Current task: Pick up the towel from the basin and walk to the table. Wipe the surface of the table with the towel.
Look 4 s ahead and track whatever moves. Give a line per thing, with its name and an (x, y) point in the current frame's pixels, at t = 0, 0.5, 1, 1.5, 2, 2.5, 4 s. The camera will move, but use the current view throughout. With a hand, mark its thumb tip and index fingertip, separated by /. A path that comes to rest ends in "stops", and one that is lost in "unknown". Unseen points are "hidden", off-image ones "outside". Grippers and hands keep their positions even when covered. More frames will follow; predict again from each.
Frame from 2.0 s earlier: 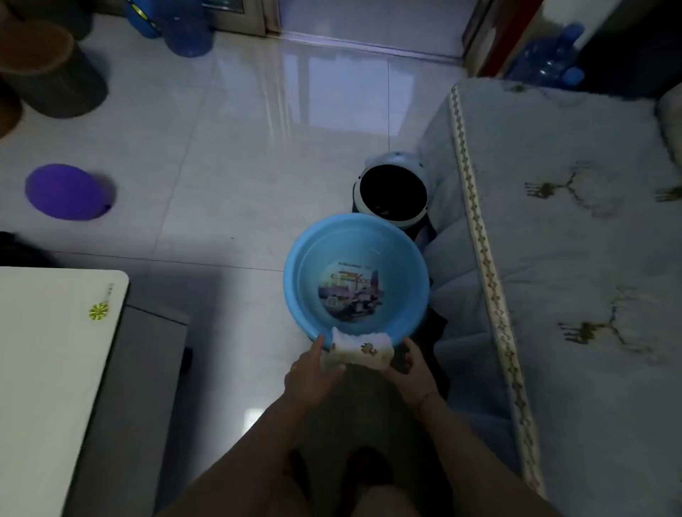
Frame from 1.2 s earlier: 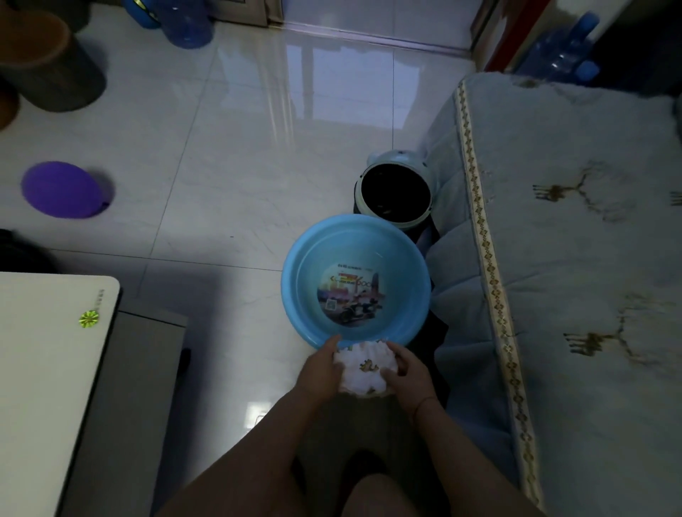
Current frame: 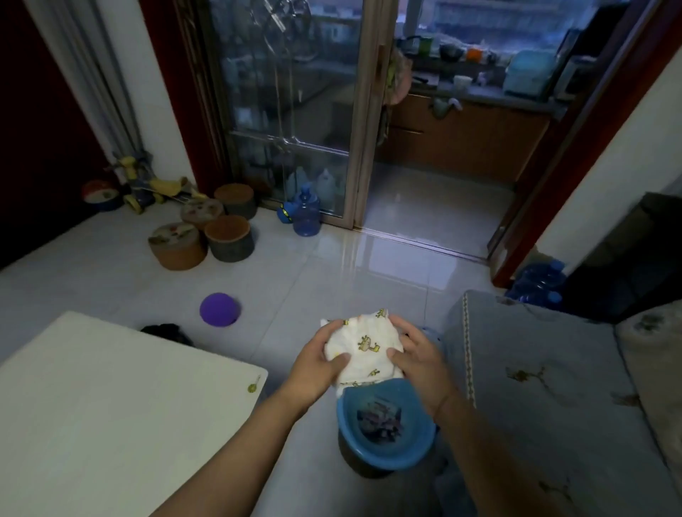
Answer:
white patterned towel: (363, 350) outside hidden hidden hidden hidden hidden
left hand: (347, 357)/(346, 327) outside unknown
right hand: (388, 353)/(387, 321) (180, 506)/(160, 461) unknown

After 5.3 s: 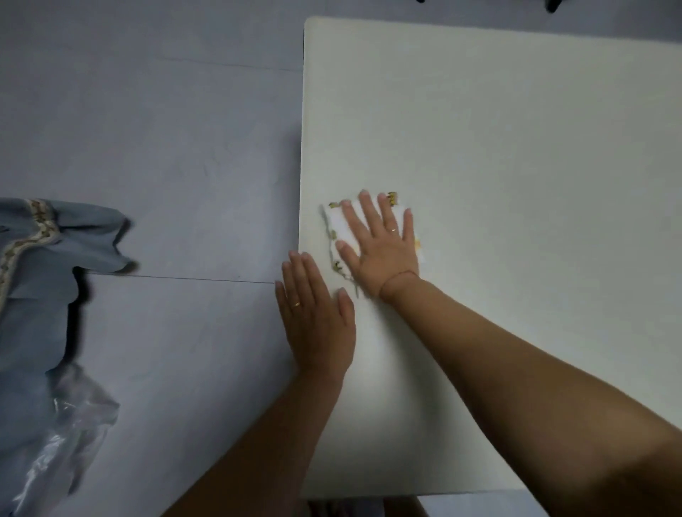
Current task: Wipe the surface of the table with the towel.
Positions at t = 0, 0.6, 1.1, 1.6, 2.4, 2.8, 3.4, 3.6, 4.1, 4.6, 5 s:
white patterned towel: (372, 239) (345, 199) (334, 192) (341, 181) (346, 134) (328, 116) (361, 66) (354, 59) (406, 54) (403, 77) (430, 97)
left hand: (338, 290)/(302, 258) (345, 279)/(299, 255) (343, 282)/(299, 257) (343, 283)/(302, 256) (345, 186)/(307, 156) (347, 184)/(310, 157) (357, 171)/(325, 143) (369, 157)/(336, 132) (366, 165)/(334, 135) stops
right hand: (343, 240)/(350, 200) (313, 199)/(326, 161) (302, 204)/(306, 163) (315, 192)/(311, 152) (319, 143)/(318, 108) (297, 118)/(305, 84) (339, 68)/(342, 35) (327, 51)/(342, 24) (378, 44)/(399, 20) (381, 72)/(396, 42) (408, 92)/(426, 64)

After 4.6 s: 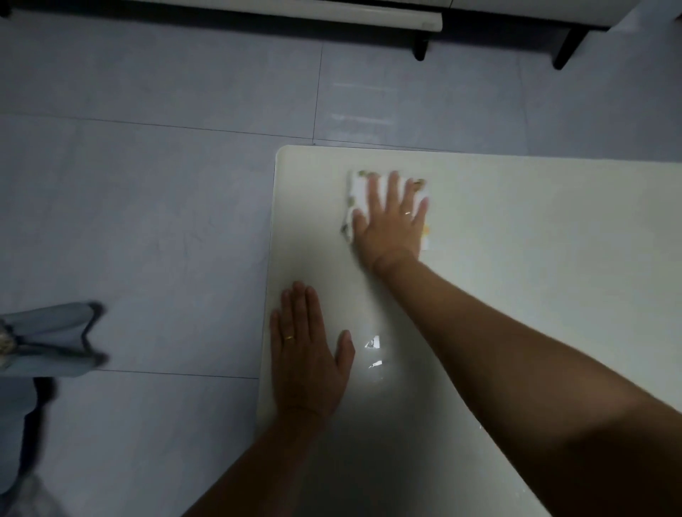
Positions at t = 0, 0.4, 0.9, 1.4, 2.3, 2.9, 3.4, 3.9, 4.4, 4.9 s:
white patterned towel: (388, 214) (418, 239) (402, 298) (394, 351) (408, 439) (477, 460) outside outside outside outside
left hand: (341, 331)/(305, 290) (340, 331)/(305, 291) (370, 414)/(338, 365) (369, 411)/(337, 363) outside/(342, 463) outside/(341, 468) outside/(342, 483) outside outside outside
right hand: (362, 210)/(380, 175) (393, 233)/(414, 201) (376, 293)/(395, 255) (365, 357)/(370, 312) (383, 444)/(384, 388) (455, 449)/(475, 407) outside/(452, 474) outside outside outside

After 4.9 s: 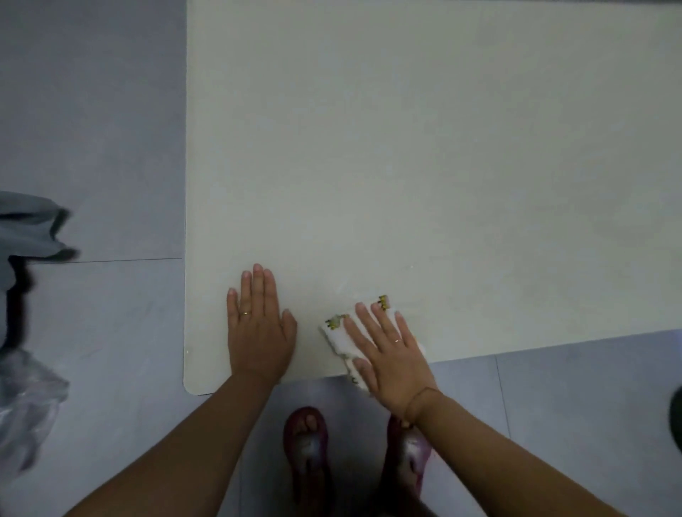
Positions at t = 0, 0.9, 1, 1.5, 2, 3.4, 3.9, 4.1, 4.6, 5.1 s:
white patterned towel: (373, 343) (454, 298) (412, 313) (392, 284) (375, 266) (357, 166) (368, 128) (395, 102) (394, 88) (393, 72)
left hand: (282, 310)/(263, 276) (366, 310)/(344, 275) (365, 310)/(344, 275) (362, 311)/(343, 276) (358, 311)/(339, 279) (346, 253)/(327, 220) (362, 183)/(339, 158) (363, 179)/(339, 152) (362, 179)/(339, 152) (371, 121)/(343, 98)
right hand: (360, 354)/(354, 315) (427, 290)/(440, 259) (387, 309)/(393, 277) (368, 285)/(373, 252) (351, 269)/(349, 239) (336, 173)/(333, 144) (350, 131)/(345, 103) (374, 93)/(389, 72) (372, 79)/(387, 59) (371, 65)/(383, 44)

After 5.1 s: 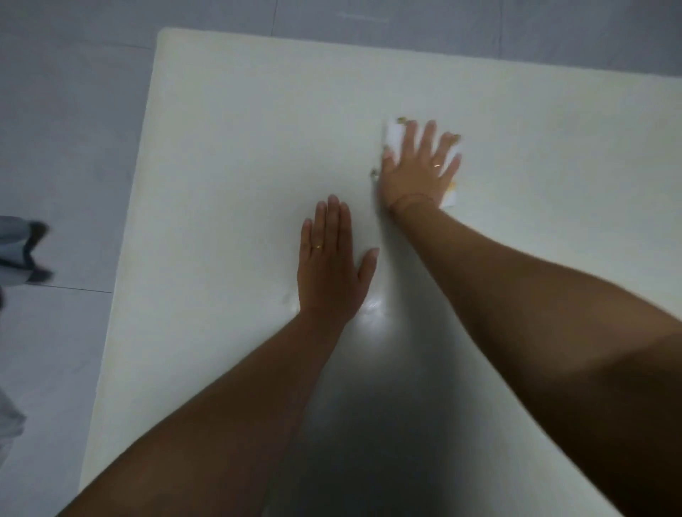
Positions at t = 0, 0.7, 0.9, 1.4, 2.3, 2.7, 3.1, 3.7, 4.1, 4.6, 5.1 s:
white patterned towel: (418, 164) (380, 125) (418, 94) (494, 91) (458, 152) (445, 193) (482, 205) (452, 250) (457, 278) (521, 276) (529, 316)
left hand: (370, 248)/(338, 206) (369, 247)/(338, 205) (370, 248)/(339, 204) (369, 249)/(340, 207) (371, 246)/(338, 203) (373, 246)/(342, 206) (410, 285)/(384, 247) (409, 285)/(386, 249) (405, 339)/(387, 296) stops
right hand: (388, 153)/(410, 124) (358, 126)/(355, 90) (395, 83)/(415, 56) (469, 83)/(484, 54) (437, 155)/(439, 119) (418, 195)/(435, 156) (454, 202)/(479, 168) (428, 255)/(426, 218) (429, 277)/(439, 243) (488, 269)/(509, 236) (508, 310)/(520, 275)

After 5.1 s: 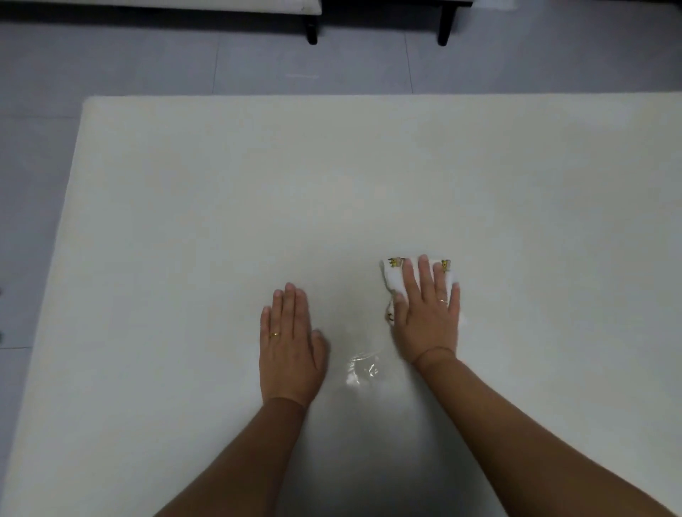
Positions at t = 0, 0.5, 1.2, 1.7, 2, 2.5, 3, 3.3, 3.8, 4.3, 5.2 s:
white patterned towel: (422, 294) (428, 329) (374, 423) (383, 461) (450, 451) (490, 512) (531, 510) outside (499, 502) (478, 450) (462, 361)
left hand: (313, 329)/(297, 293) (320, 407)/(295, 366) (333, 480)/(310, 433) (329, 485)/(309, 431) (328, 491)/(307, 435) outside/(338, 474) outside/(336, 473) outside/(366, 467) (442, 469)/(410, 420) (439, 466)/(409, 419) (440, 419)/(414, 374)
right hand: (403, 291)/(412, 261) (409, 329)/(416, 293) (348, 433)/(352, 387) (352, 470)/(358, 420) (427, 455)/(432, 412) outside/(468, 462) (507, 510)/(508, 456) outside/(433, 486) outside/(466, 466) (456, 469)/(445, 420) (437, 364)/(443, 325)

